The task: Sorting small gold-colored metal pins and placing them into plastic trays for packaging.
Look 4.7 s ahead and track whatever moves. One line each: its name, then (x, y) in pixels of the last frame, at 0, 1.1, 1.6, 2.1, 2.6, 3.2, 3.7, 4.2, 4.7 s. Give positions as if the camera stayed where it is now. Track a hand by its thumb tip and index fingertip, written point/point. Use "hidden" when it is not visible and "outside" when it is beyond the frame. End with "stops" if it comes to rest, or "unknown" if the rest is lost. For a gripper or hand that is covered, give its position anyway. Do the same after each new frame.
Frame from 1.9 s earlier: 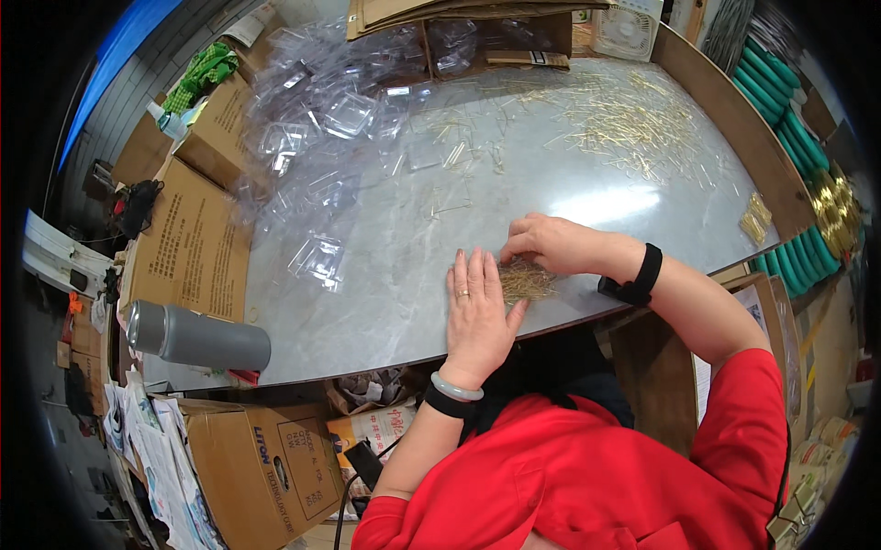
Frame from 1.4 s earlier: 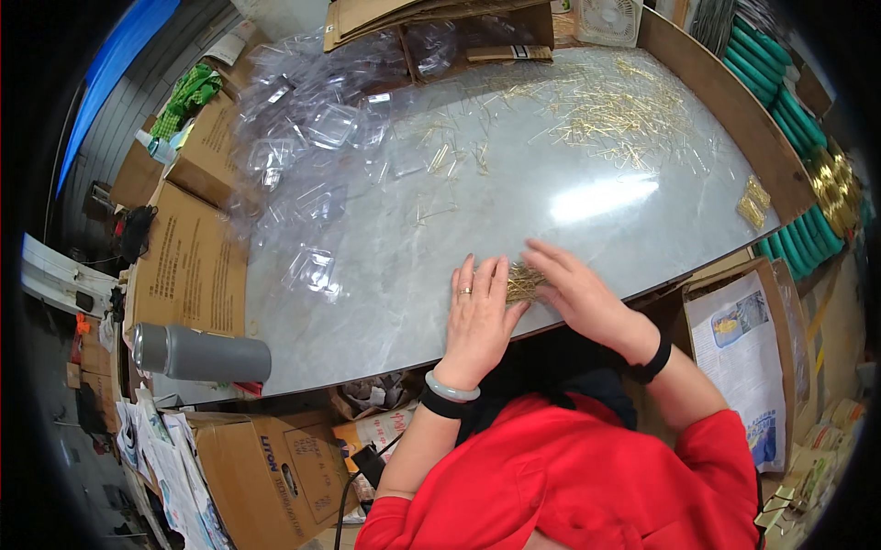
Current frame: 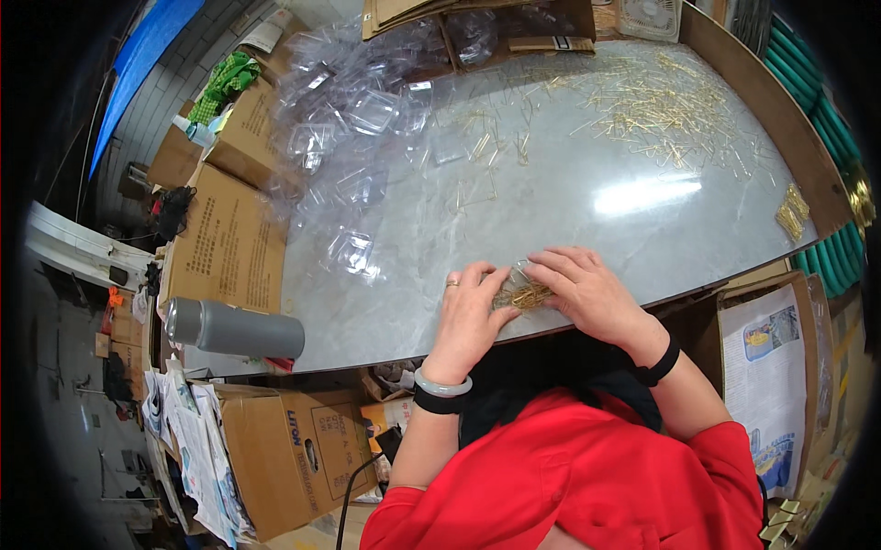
bunch of gold pins: (523, 293) (527, 286) (527, 291) (533, 290) (539, 295) (538, 293) (552, 286) (569, 275) (557, 279)
left hand: (510, 311)/(503, 268) (522, 320)/(505, 260) (528, 305)/(508, 277) (520, 315)/(513, 270) (538, 315)/(526, 271) (531, 305)/(518, 286) (542, 310)/(530, 261) (567, 310)/(551, 253) (556, 303)/(545, 264)
right hand: (546, 299)/(532, 270) (544, 316)/(531, 273) (543, 308)/(530, 271) (550, 317)/(537, 266) (549, 312)/(537, 264) (547, 307)/(538, 261) (562, 308)/(553, 252) (603, 288)/(591, 237) (589, 297)/(584, 260)

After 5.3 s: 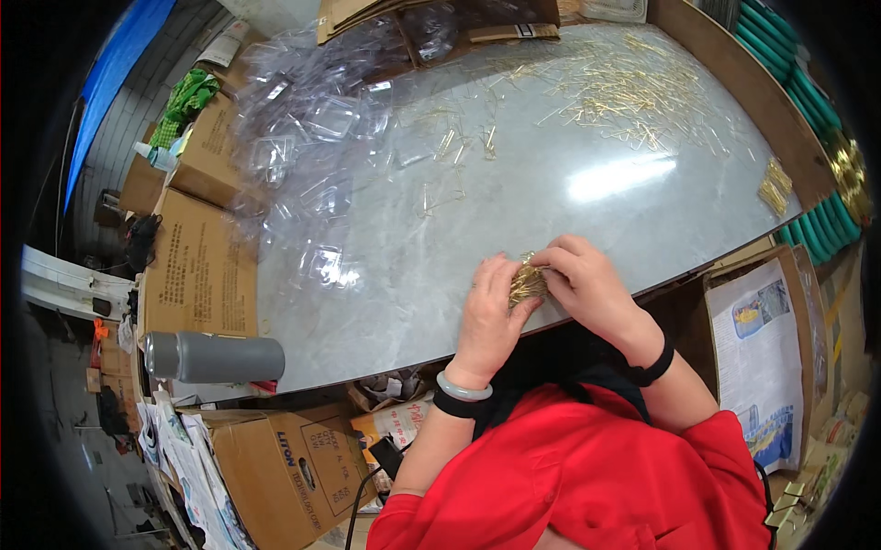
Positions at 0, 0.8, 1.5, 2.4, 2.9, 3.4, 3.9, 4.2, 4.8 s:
left hand: (534, 300)/(519, 264) (520, 296)/(513, 267) (519, 295)/(496, 248) (523, 295)/(501, 248) (517, 292)/(503, 251) (524, 293)/(514, 255) (525, 293)/(514, 258) (523, 292)/(511, 256) (521, 293)/(508, 251)
right hand: (541, 275)/(536, 266) (525, 301)/(526, 294) (520, 284)/(520, 257) (536, 275)/(540, 264) (526, 281)/(529, 270) (543, 290)/(543, 247) (554, 296)/(551, 249) (537, 287)/(537, 272) (534, 272)/(539, 244)

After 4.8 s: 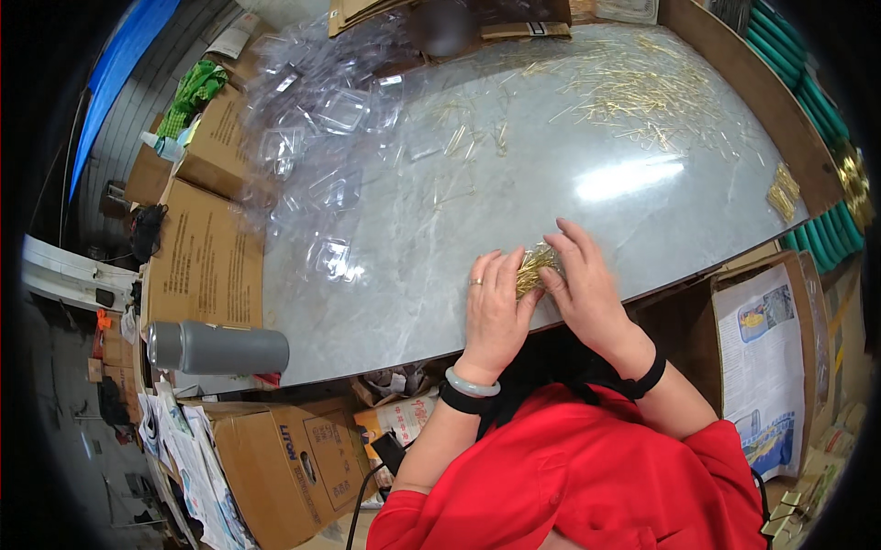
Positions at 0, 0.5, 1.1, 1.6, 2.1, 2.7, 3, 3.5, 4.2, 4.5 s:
bunch of gold pins: (534, 269) (528, 274) (522, 279) (514, 285) (512, 282) (520, 276) (509, 274) (511, 285) (515, 296) (521, 294)
left hand: (529, 291)/(518, 248) (530, 290)/(516, 246) (522, 292)/(511, 244) (524, 296)/(495, 233) (519, 296)/(491, 231) (517, 293)/(495, 238) (522, 296)/(479, 237) (493, 305)/(476, 275) (498, 306)/(493, 283) (506, 311)/(502, 276)
right hand: (544, 269)/(549, 241) (547, 257)/(536, 229) (522, 282)/(515, 253) (533, 292)/(519, 267) (537, 297)/(515, 263) (527, 289)/(519, 247) (518, 292)/(516, 253) (527, 297)/(517, 272) (529, 312)/(515, 274) (526, 314)/(516, 264)

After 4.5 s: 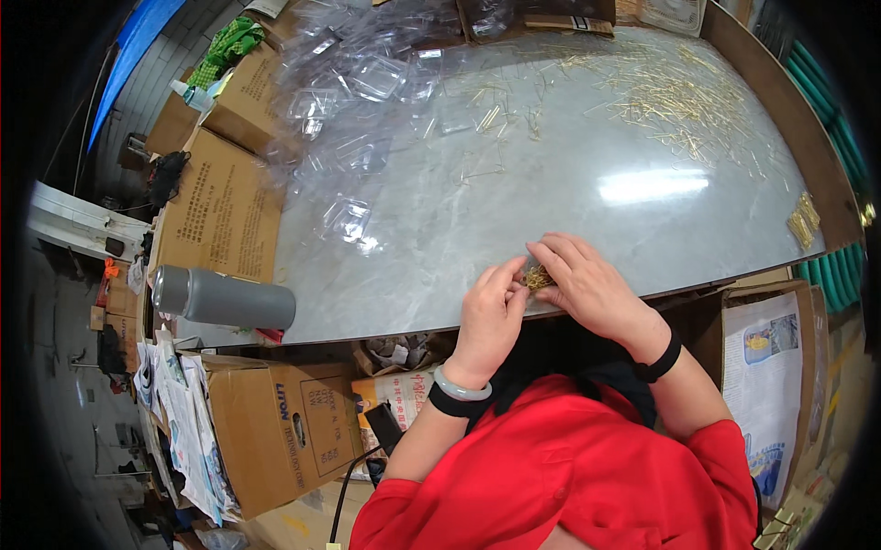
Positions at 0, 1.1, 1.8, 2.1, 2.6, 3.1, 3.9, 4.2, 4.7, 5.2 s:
bunch of gold pins: (537, 278) (558, 266) (555, 266) (549, 264) (520, 277) (523, 277) (552, 258) (545, 260) (546, 267) (529, 352)
clear plastic tray: (348, 219) (348, 219) (348, 219) (348, 219) (348, 219) (348, 219) (357, 207) (368, 211) (537, 377) (534, 362)
left hand: (520, 292)/(520, 257) (545, 295)/(554, 252) (544, 296)/(536, 237) (539, 290)/(533, 238) (515, 300)/(496, 244) (521, 293)/(512, 251) (371, 210)/(344, 214) (381, 206)/(363, 208) (516, 359)/(517, 357) (508, 329)/(537, 326)
right hand: (540, 298)/(536, 246) (581, 274)/(583, 265) (589, 286)/(586, 222) (574, 289)/(563, 231) (551, 284)/(536, 256) (552, 283)/(533, 252) (574, 263)/(564, 243) (568, 260)/(558, 242) (571, 272)/(556, 250) (561, 356)/(540, 331)

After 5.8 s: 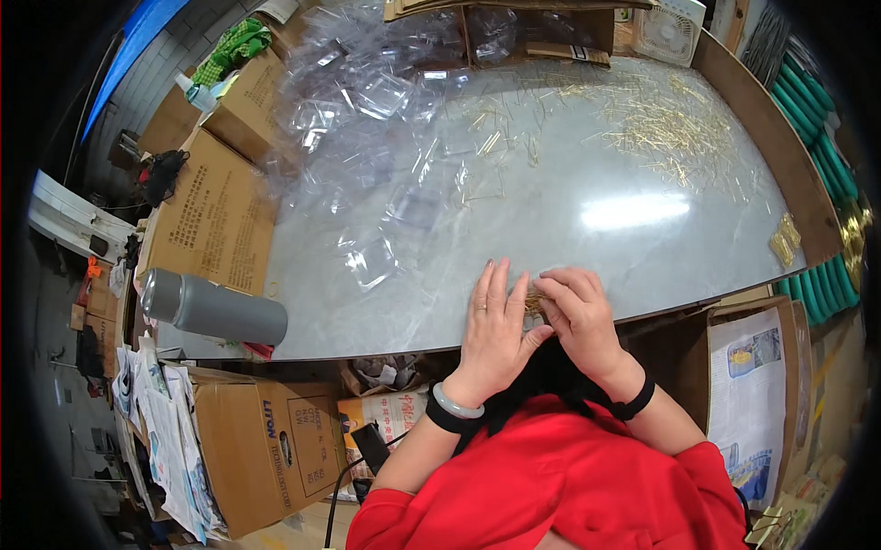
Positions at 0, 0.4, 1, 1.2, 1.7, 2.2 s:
clear plastic tray: (534, 305) (552, 300) (550, 308) (549, 306) (548, 304) (537, 308)
left hand: (548, 324)/(523, 272) (546, 323)/(528, 275) (546, 329)/(537, 282) (547, 326)/(536, 280) (545, 330)/(532, 291) (539, 334)/(517, 280)
right hand: (546, 304)/(540, 282) (581, 312)/(582, 275) (561, 300)/(562, 285) (564, 322)/(563, 291) (559, 311)/(568, 282) (560, 299)/(560, 285)

